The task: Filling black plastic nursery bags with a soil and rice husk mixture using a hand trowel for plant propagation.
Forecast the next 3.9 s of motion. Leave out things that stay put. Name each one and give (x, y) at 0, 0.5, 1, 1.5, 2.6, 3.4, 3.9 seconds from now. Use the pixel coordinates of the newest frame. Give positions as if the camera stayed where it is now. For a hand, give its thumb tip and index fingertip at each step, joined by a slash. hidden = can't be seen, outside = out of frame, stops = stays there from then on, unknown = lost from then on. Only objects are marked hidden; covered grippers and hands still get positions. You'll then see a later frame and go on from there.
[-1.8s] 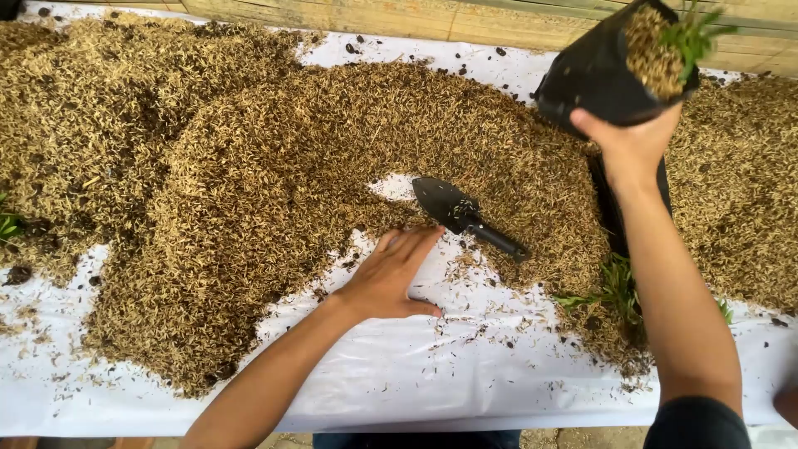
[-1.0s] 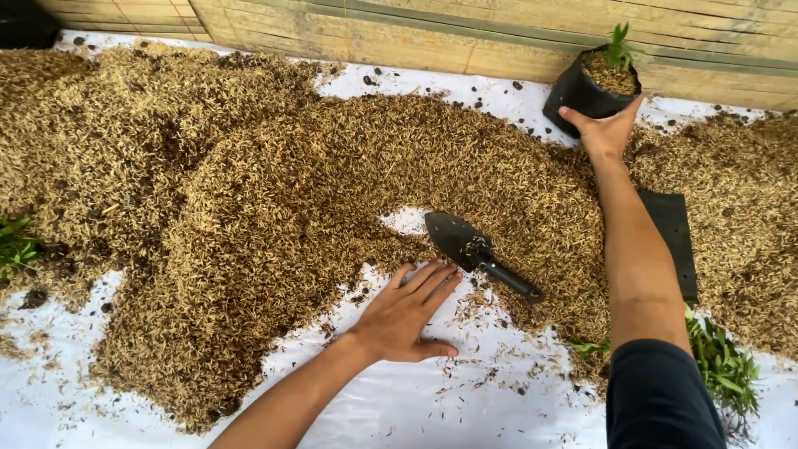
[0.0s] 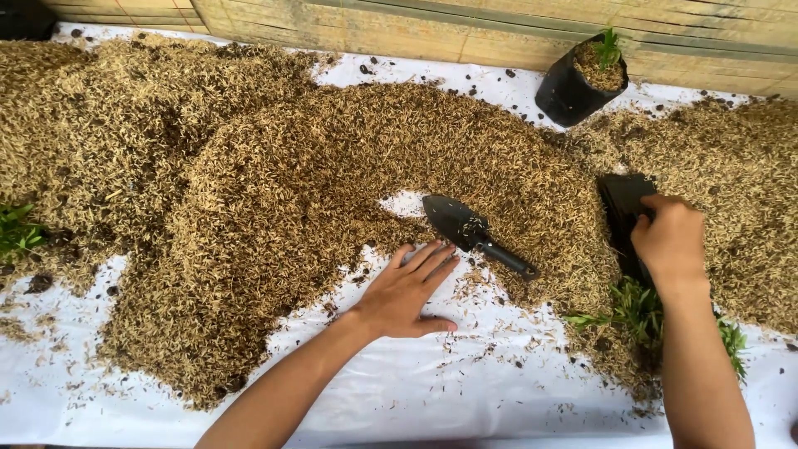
black plastic nursery bag: (633, 218) (444, 250) (447, 256) (463, 267) (498, 310) (504, 329) (471, 258)
left hand: (459, 328)/(459, 258) (450, 303)/(441, 242) (421, 263)/(416, 269) (452, 301)/(442, 309) (447, 282)/(462, 281) (455, 313)/(458, 313) (418, 251)/(423, 246)
right hand: (650, 218)/(645, 200) (473, 314)/(466, 319) (477, 311)/(476, 320) (455, 334)/(448, 309) (506, 312)/(502, 315) (508, 294)/(495, 291) (538, 294)/(520, 285)

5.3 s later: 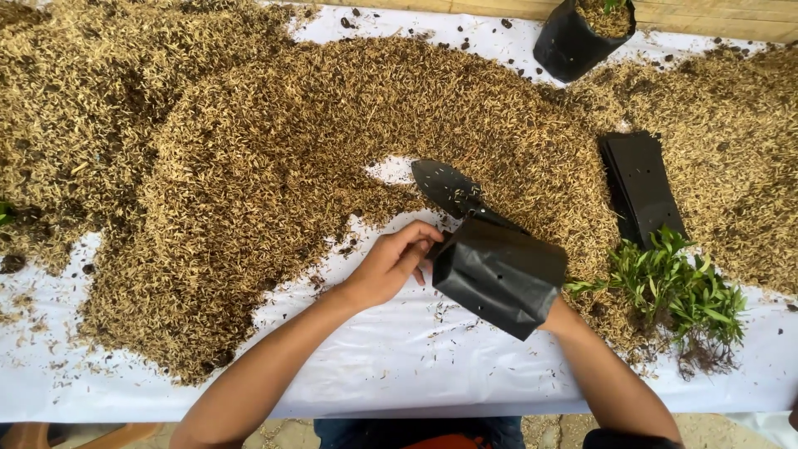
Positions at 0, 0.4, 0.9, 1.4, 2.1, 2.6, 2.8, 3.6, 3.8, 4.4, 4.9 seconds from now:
black plastic nursery bag: (499, 274) (499, 272) (472, 270) (473, 276) (464, 242) (457, 240) (458, 211) (447, 226) (438, 223) (479, 308) (482, 349)
black hand trowel: (461, 198) (461, 198) (461, 198) (461, 198) (461, 198) (461, 198) (461, 198) (461, 198) (461, 198) (414, 206) (301, 246)
left hand: (424, 245)/(440, 239) (422, 251)/(433, 250) (418, 241)/(415, 235) (437, 277)/(419, 272) (402, 252)/(413, 225) (405, 253)/(398, 256) (400, 252)/(399, 252) (430, 294)/(430, 214) (419, 286)/(421, 223) (438, 356)/(458, 312) (430, 385)/(454, 348)
right hand: (520, 252)/(508, 256) (530, 250)/(516, 252) (521, 240)/(524, 223) (473, 272)/(470, 262) (464, 269)/(479, 280) (483, 270)/(472, 269) (473, 269)/(461, 258) (475, 273)/(465, 283) (492, 258)/(468, 258) (482, 247)/(468, 219) (392, 242)/(344, 231)

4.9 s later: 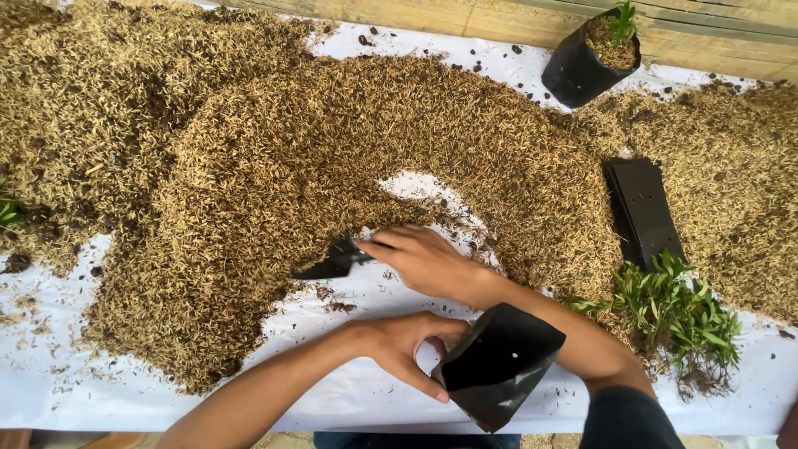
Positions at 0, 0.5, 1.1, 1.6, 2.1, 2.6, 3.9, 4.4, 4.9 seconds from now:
black plastic nursery bag: (497, 364) (493, 362) (495, 368) (491, 363) (493, 365) (495, 368) (498, 387) (499, 389) (497, 375)
black hand trowel: (342, 258) (357, 235) (375, 274) (344, 222) (408, 185) (389, 227) (373, 318) (373, 243) (456, 231)
left hand: (446, 398)/(468, 362) (444, 396)/(462, 360) (444, 402)/(468, 366) (442, 396)/(458, 361) (443, 400)/(466, 363) (443, 402)/(473, 362) (440, 416)/(472, 380) (438, 418)/(465, 385) (441, 405)/(465, 374)
right hand: (405, 254)/(358, 242) (404, 233)/(373, 221) (429, 274)/(401, 260) (403, 226)/(357, 204) (444, 204)/(431, 182) (448, 230)/(418, 211) (437, 308)/(407, 297) (429, 252)/(405, 235) (503, 249)/(480, 227)

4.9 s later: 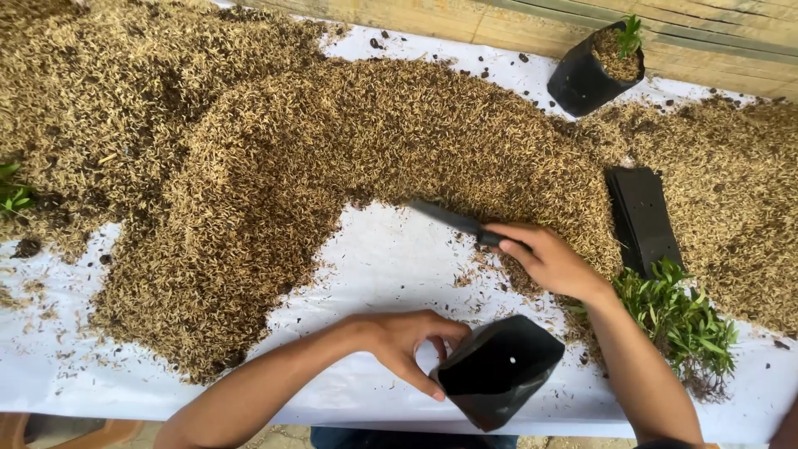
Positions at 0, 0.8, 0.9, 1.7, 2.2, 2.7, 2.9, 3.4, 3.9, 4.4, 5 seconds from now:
black plastic nursery bag: (497, 370) (369, 181) (374, 185) (354, 175) (334, 175) (469, 307) (463, 299) (443, 241) (459, 287) (452, 270) (449, 259)
black hand trowel: (464, 224) (498, 345) (498, 360) (483, 256) (448, 265) (449, 213) (467, 209) (522, 251) (508, 221) (465, 202) (540, 195)
left hand: (442, 398)/(465, 370) (384, 247)/(377, 207) (388, 251)/(383, 212) (378, 232)/(372, 202) (361, 224)/(357, 195) (446, 351)/(457, 308) (448, 336)/(455, 291) (440, 302)/(426, 243) (444, 321)/(442, 267) (443, 305)/(444, 256) (436, 297)/(441, 243)
right hand: (505, 250)/(482, 228) (540, 345)/(510, 337) (540, 351)/(514, 349) (527, 284)/(506, 271) (495, 280)/(469, 269) (479, 235)/(464, 222) (505, 236)/(490, 217) (559, 287)/(549, 265) (541, 253)/(533, 238) (477, 213)/(469, 196) (577, 223)/(562, 192)

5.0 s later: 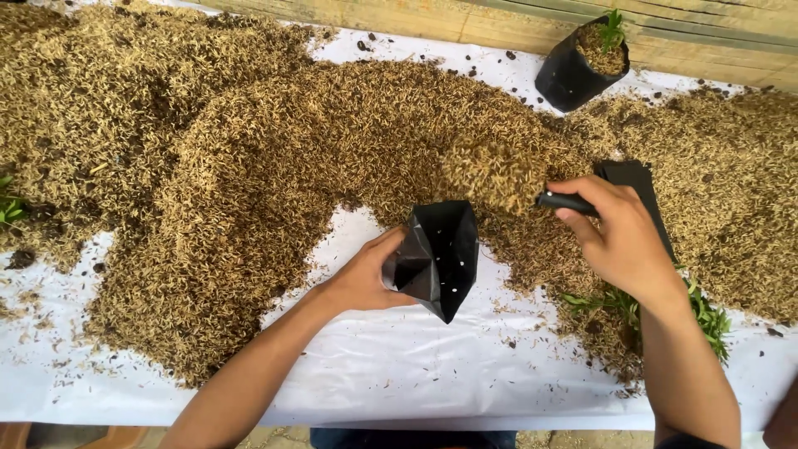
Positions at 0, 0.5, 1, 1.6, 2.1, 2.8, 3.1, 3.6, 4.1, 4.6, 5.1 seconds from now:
black hand trowel: (526, 192) (526, 245) (458, 256) (510, 231) (416, 205) (480, 187) (517, 209) (483, 246) (519, 194) (460, 208) (456, 210)
left hand: (426, 297)/(430, 243) (423, 298)/(422, 248) (423, 297)/(422, 233) (410, 306)/(425, 241) (425, 312)/(432, 249) (426, 307)/(416, 237) (426, 308)/(417, 236) (427, 316)/(416, 235) (416, 302)/(407, 213) (386, 270)/(407, 221) (408, 284)/(415, 249)
right hand: (563, 218)/(547, 188) (576, 263)/(546, 239) (505, 261)/(481, 239) (562, 247)/(537, 228) (431, 215)/(415, 205) (521, 208)/(503, 188) (563, 230)/(544, 197) (559, 260)/(500, 239) (571, 230)/(558, 203) (486, 227)/(477, 218) (492, 196)/(471, 184)

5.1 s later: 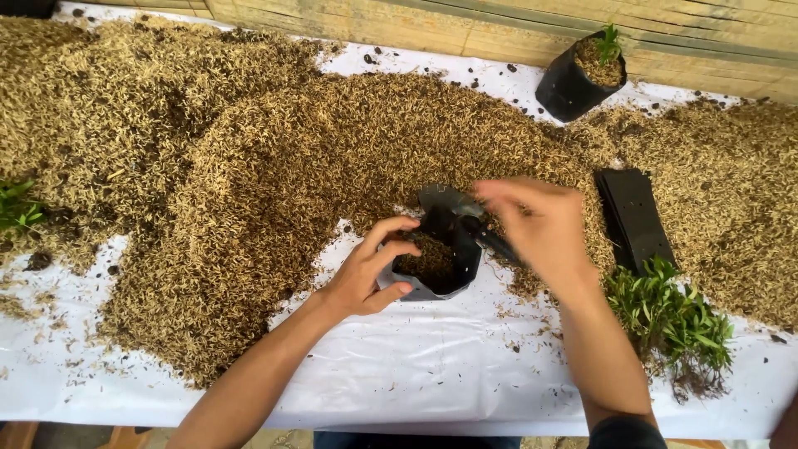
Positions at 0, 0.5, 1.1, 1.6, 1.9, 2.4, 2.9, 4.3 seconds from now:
black hand trowel: (466, 218) (466, 218) (466, 218) (466, 218) (464, 209) (547, 194) (488, 244) (455, 246)
left hand: (415, 286)/(421, 252) (399, 250)/(380, 269) (401, 256)/(384, 290) (369, 232)/(375, 248) (389, 256)/(395, 253) (422, 322)/(414, 220) (424, 304)/(420, 223) (427, 312)/(420, 224)
right hand: (497, 200)/(476, 189) (458, 261)/(459, 226) (477, 260)/(460, 230) (489, 236)/(493, 224) (493, 248)/(489, 237) (475, 247)/(471, 216) (465, 245)/(456, 231) (460, 248)/(451, 238)

